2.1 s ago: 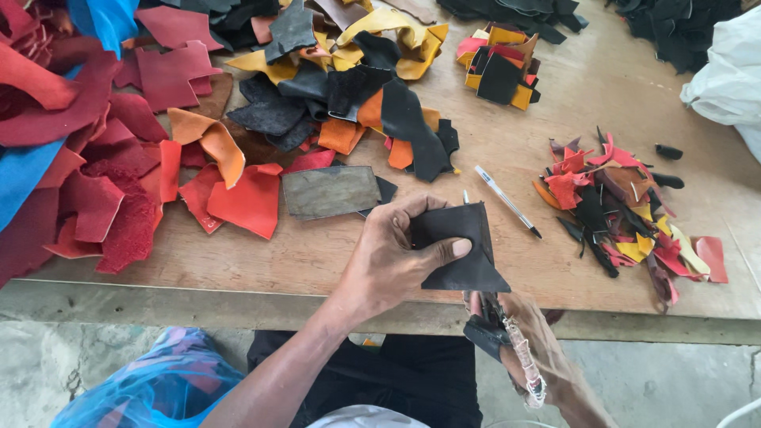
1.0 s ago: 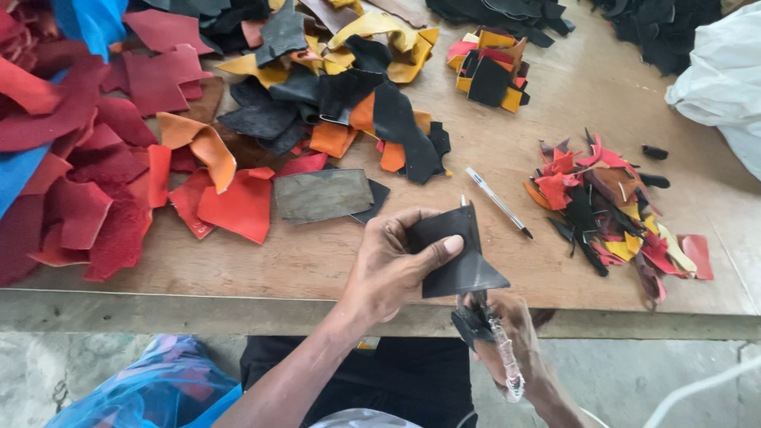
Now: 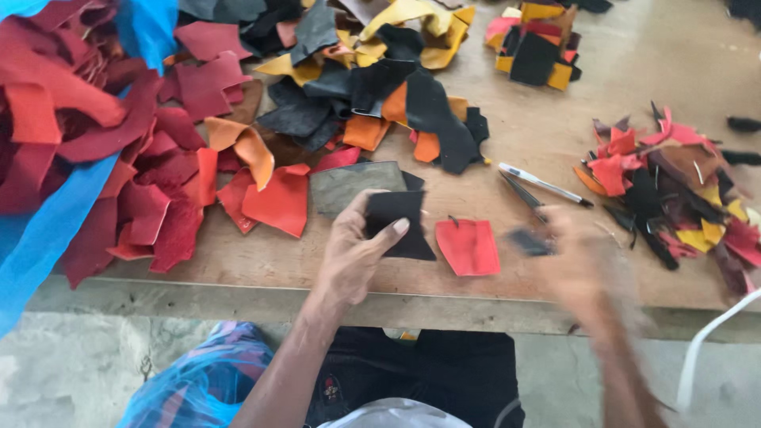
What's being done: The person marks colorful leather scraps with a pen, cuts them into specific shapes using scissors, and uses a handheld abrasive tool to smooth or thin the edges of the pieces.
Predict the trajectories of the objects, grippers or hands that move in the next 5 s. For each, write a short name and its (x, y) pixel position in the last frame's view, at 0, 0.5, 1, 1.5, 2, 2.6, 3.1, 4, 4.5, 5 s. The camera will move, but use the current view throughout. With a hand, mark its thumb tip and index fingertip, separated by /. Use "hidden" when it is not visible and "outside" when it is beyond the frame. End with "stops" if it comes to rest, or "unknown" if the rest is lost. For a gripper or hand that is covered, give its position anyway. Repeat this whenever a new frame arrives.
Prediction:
scissors with wrapped handles: (535, 208) (570, 223) stops
trimmed black leather piece: (397, 224) (414, 224) (444, 230) (449, 230) (451, 228) (449, 227) (448, 230) (463, 217) (571, 103) (541, 82)
trimmed red leather piece: (467, 246) (487, 224) (497, 239) (500, 241) (502, 237) (499, 236) (497, 239) (499, 220) (608, 106) (567, 79)
left hand: (408, 222)/(407, 204) (420, 228)/(423, 211) (440, 230)/(443, 218) (441, 232)/(444, 220) (438, 228)/(441, 218) (438, 233)/(440, 220) (439, 234)/(440, 222) (446, 221)/(439, 186) (460, 233)/(461, 203) (458, 252)/(464, 240)
right hand: (525, 248)/(546, 210) (494, 237)/(491, 208) (480, 243)/(480, 220) (478, 244)/(478, 221) (477, 243)/(478, 219) (472, 247)/(474, 220) (473, 249)/(475, 224) (464, 253)/(472, 220) (582, 140)/(586, 121) (555, 95)/(566, 81)

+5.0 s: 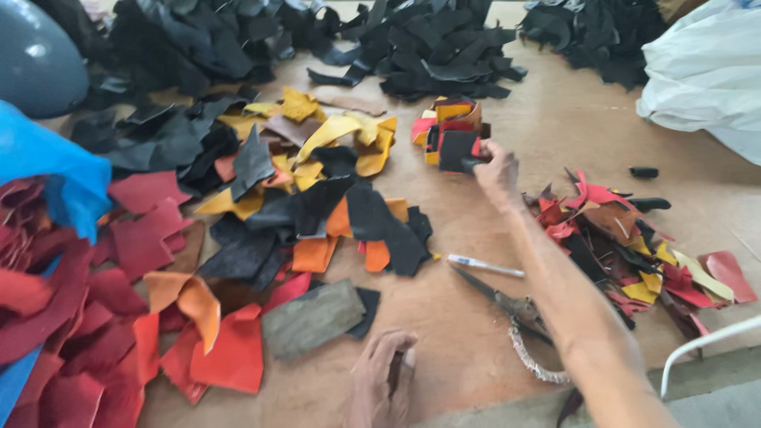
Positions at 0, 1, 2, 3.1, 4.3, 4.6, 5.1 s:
trimmed black leather piece: (457, 151) (436, 149) (449, 158) stops
trimmed red leather piece: (477, 147) (455, 146) (470, 158) stops
grey rectangular template: (313, 319) (313, 319) (313, 319) (419, 336) (438, 352) stops
black rectangular leather piece: (365, 309) (365, 309) (365, 309) (341, 301) (289, 305) stops
pointed black leather scrap: (319, 204) (319, 204) (319, 204) (319, 204) (323, 187) (277, 200) (303, 303)
orange leather scrap: (340, 219) (340, 219) (340, 219) (340, 219) (340, 219) (340, 219) (312, 216)
long wavy black leather scrap: (383, 228) (383, 228) (383, 228) (383, 228) (383, 228) (383, 228) (392, 213)
left hand: (407, 351)/(410, 337) (408, 366)/(405, 356) (407, 366)/(406, 336) (330, 339)/(327, 293) (312, 214)/(298, 173) (243, 196)/(227, 165) (281, 288)/(275, 271)
right hand: (474, 158)/(479, 144) (446, 179)/(440, 172) (381, 221)/(376, 207) (437, 355)/(426, 306) (440, 321)/(420, 296) (387, 281)/(381, 259) (328, 232)/(319, 196)

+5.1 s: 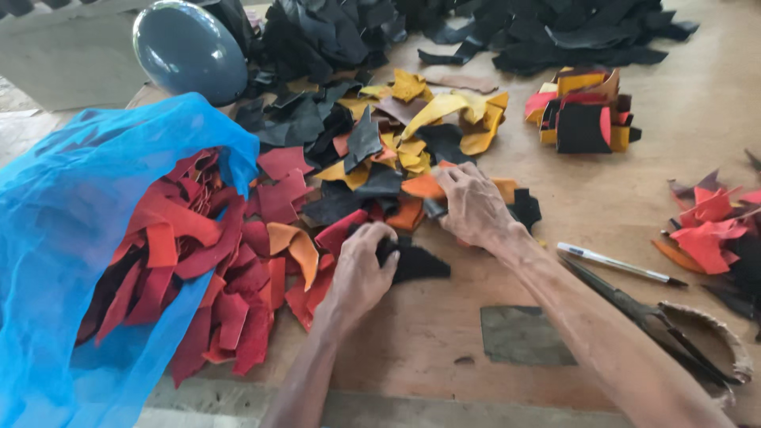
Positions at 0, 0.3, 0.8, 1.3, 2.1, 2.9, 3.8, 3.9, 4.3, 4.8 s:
grey rectangular template: (529, 336) (529, 336) (529, 336) (529, 336) (529, 336) (529, 336) (558, 333) (557, 328) (556, 330) (522, 272)
pointed black leather scrap: (411, 262) (423, 261) (419, 225) (427, 208) (416, 197) (406, 196) (459, 233) (464, 238) (462, 287) (464, 301)
orange leather scrap: (426, 185) (496, 125) (457, 171) (469, 158) (489, 197) (482, 204) (455, 185) stops
long wavy black leather scrap: (501, 184) (515, 177) (515, 223) stops
left hand: (394, 252)/(390, 235) (405, 244)/(394, 225) (408, 244)/(410, 210) (409, 240)/(413, 206) (406, 239)/(400, 195) (399, 238)/(396, 187) (421, 271)/(445, 227) (428, 279)/(449, 236) (438, 316)/(441, 278) (453, 342)/(445, 298)
right hand: (442, 205)/(434, 169) (522, 140)/(516, 124) (496, 178)/(486, 166) (498, 169)/(492, 157) (501, 225)/(505, 158) (517, 218)/(493, 152) (607, 321)/(564, 261) (604, 328)/(566, 287) (593, 321)/(557, 276) (556, 257)/(542, 216)

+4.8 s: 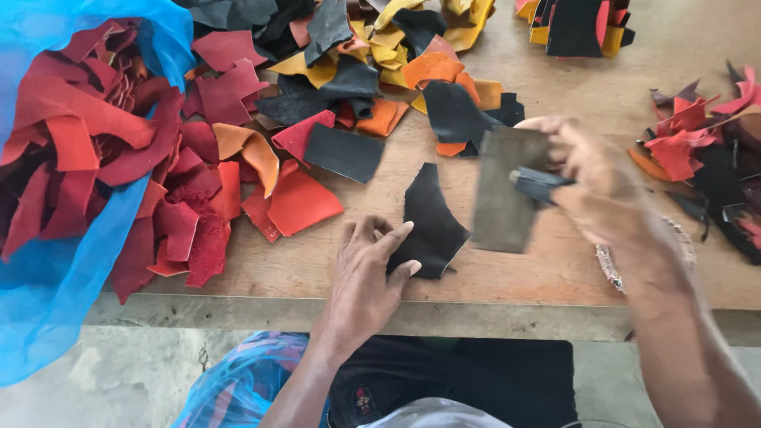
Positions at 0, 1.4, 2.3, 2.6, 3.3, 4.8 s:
grey rectangular template: (509, 190) (464, 180) (453, 194) (445, 193) (466, 228) (446, 233)
pointed black leather scrap: (428, 228) (413, 234) (409, 245) (409, 259) (409, 245) (411, 260)
left hand: (415, 268)/(409, 224) (399, 264)/(403, 234) (408, 288)/(372, 241) (371, 244)/(379, 233) (388, 273)/(389, 209) (383, 277)/(387, 207)
right hand: (529, 184)/(520, 139) (487, 171)/(474, 138) (469, 179)/(458, 143) (461, 175)/(429, 143) (467, 213)/(442, 181) (442, 203)/(428, 185)

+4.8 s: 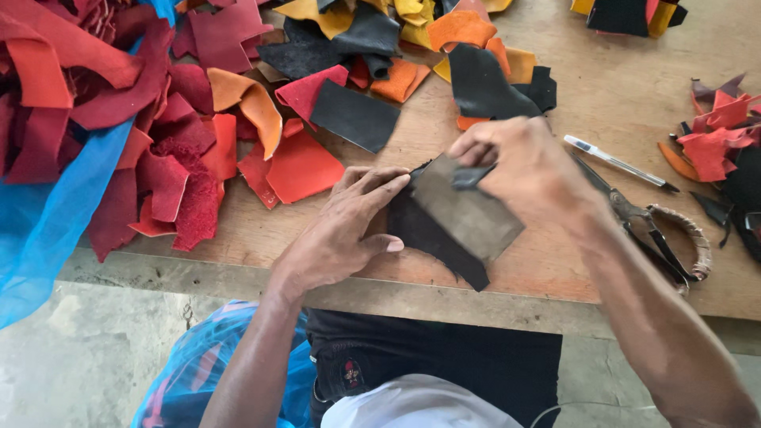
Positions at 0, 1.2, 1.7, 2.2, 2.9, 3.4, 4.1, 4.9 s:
grey rectangular template: (467, 209) (469, 235) (463, 236) (459, 235) (455, 234) (450, 227) stops
left hand: (398, 251)/(410, 175) (410, 243)/(377, 167) (406, 241)/(383, 188) (404, 231)/(386, 197) (388, 245)/(430, 212) (388, 242)/(426, 209) stops
right hand: (469, 176)/(455, 155) (493, 210)/(473, 172) (476, 207)/(474, 179) (487, 204)/(474, 179) (474, 210)/(475, 182) (499, 202)/(486, 170) (487, 252)/(453, 203) (475, 251)/(453, 203)

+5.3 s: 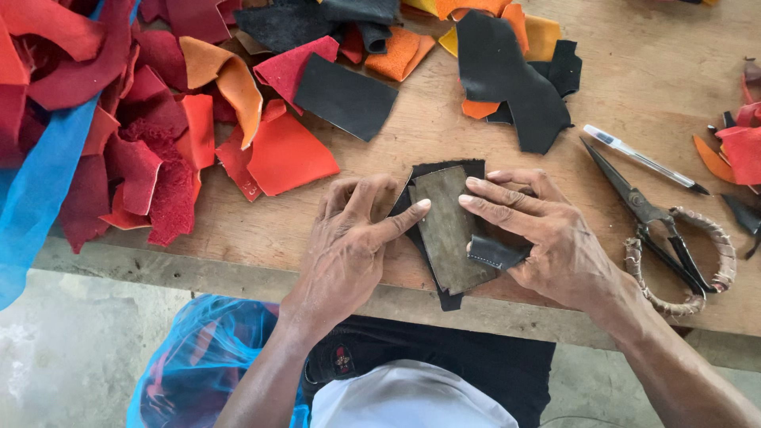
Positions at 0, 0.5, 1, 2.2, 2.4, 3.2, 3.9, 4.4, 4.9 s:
grey rectangular template: (453, 229) (454, 233) (457, 234) (467, 229) (470, 235) (471, 228) (462, 203) (453, 196) (452, 186)
pointed black leather scrap: (416, 226) (416, 226) (416, 226) (428, 195) (415, 207) (424, 180) (436, 155) (419, 186) (418, 174)
clear ballpoint pen: (644, 159) (644, 159) (644, 159) (644, 159) (644, 159) (644, 159) (650, 137) outside (584, 83)
left hand: (390, 237)/(430, 205) (389, 240)/(430, 208) (390, 247)/(431, 209) (455, 262)/(465, 226) (452, 261)/(464, 217) (444, 233)/(471, 198) (459, 212)/(468, 202) (470, 241)/(475, 187) (475, 241)/(475, 226)
right hand: (483, 257)/(463, 202) (490, 254)/(464, 203) (485, 258)/(465, 204) (563, 212)/(529, 164) (451, 156)/(427, 143) (465, 154)/(446, 131) (708, 166)/(674, 127) (732, 89)/(724, 64) (490, 129)/(498, 115)

